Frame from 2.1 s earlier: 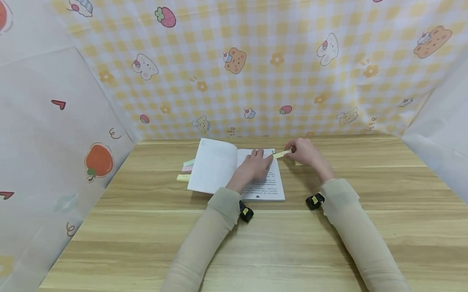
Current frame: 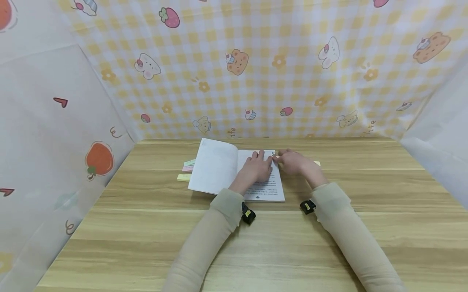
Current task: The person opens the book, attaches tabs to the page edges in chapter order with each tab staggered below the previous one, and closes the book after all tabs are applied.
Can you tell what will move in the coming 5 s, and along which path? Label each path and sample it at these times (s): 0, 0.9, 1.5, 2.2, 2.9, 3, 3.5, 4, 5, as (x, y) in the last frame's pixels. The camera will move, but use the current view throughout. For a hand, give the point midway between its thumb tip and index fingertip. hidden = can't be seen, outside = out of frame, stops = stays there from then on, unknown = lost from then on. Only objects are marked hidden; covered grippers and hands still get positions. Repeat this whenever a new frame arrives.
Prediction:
left hand: (270, 161) (270, 163) (269, 163) (268, 160) (261, 157) (259, 158) (250, 161) (239, 163) (218, 178)
right hand: (274, 160) (277, 161) (274, 162) (273, 159) (268, 159) (267, 159) (264, 163) (266, 173) (270, 194)

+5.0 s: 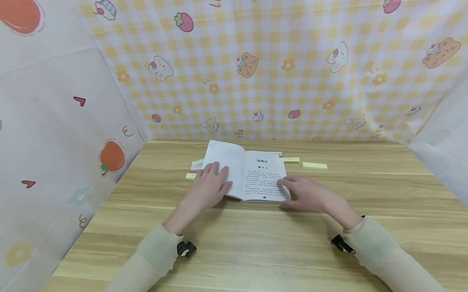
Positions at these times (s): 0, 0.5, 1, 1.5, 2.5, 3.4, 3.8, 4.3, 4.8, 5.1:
yellow sticky tab: (290, 160) (290, 160) (290, 160) (290, 160) (285, 161) (282, 161) (280, 162) (277, 163) (274, 163) (274, 163)
left hand: (227, 177) (222, 181) (221, 183) (221, 185) (221, 185) (223, 185) (229, 188) (240, 188) (245, 190) (247, 190)
right hand: (277, 195) (281, 192) (283, 191) (282, 192) (275, 193) (272, 193) (268, 193) (264, 193) stops

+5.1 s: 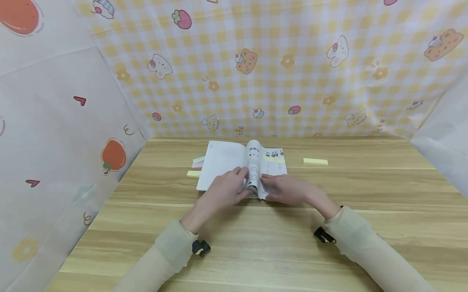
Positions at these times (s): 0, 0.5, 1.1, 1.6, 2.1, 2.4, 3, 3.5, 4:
yellow sticky tab: (273, 160) (277, 156) (284, 158) (285, 144) (277, 130) (272, 126) (267, 121) (257, 123) hidden
left hand: (247, 187) (246, 186) (243, 186) (242, 184) (244, 184) (246, 185) (249, 183) (251, 165) (250, 161)
right hand: (261, 189) (267, 180) (274, 174) (273, 178) (262, 165) (259, 165) (256, 166) (251, 167) (245, 169)

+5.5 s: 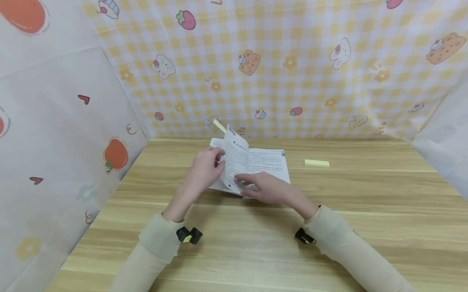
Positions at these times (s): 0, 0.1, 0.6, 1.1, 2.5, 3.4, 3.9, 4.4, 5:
yellow sticky tab: (220, 127) (217, 128) (210, 134) (205, 146) (202, 156) stops
left hand: (220, 159) (218, 160) (210, 164) (206, 170) (219, 175) unknown
right hand: (235, 186) (235, 186) (234, 183) (236, 183) (236, 188) (236, 188) (239, 180) (245, 165) (240, 152)

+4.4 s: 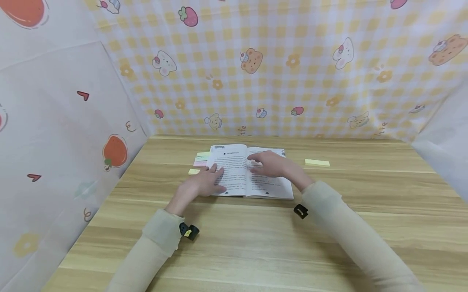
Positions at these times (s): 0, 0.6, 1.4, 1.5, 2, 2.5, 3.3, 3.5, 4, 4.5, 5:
right hand: (246, 164) (241, 151) (238, 161) (238, 160) (238, 162) (238, 161) (237, 165) (237, 168) (238, 171) (239, 183) (240, 193)

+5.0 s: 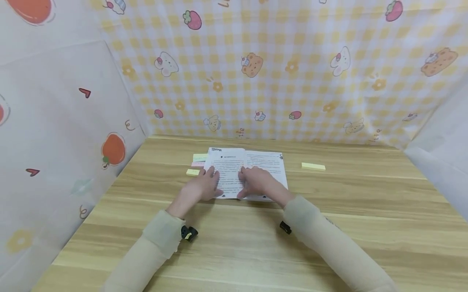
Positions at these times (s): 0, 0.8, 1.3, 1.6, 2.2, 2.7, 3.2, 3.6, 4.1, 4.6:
right hand: (238, 193) (240, 199) (239, 197) (237, 193) (248, 184) (256, 184) (266, 183) (272, 185) stops

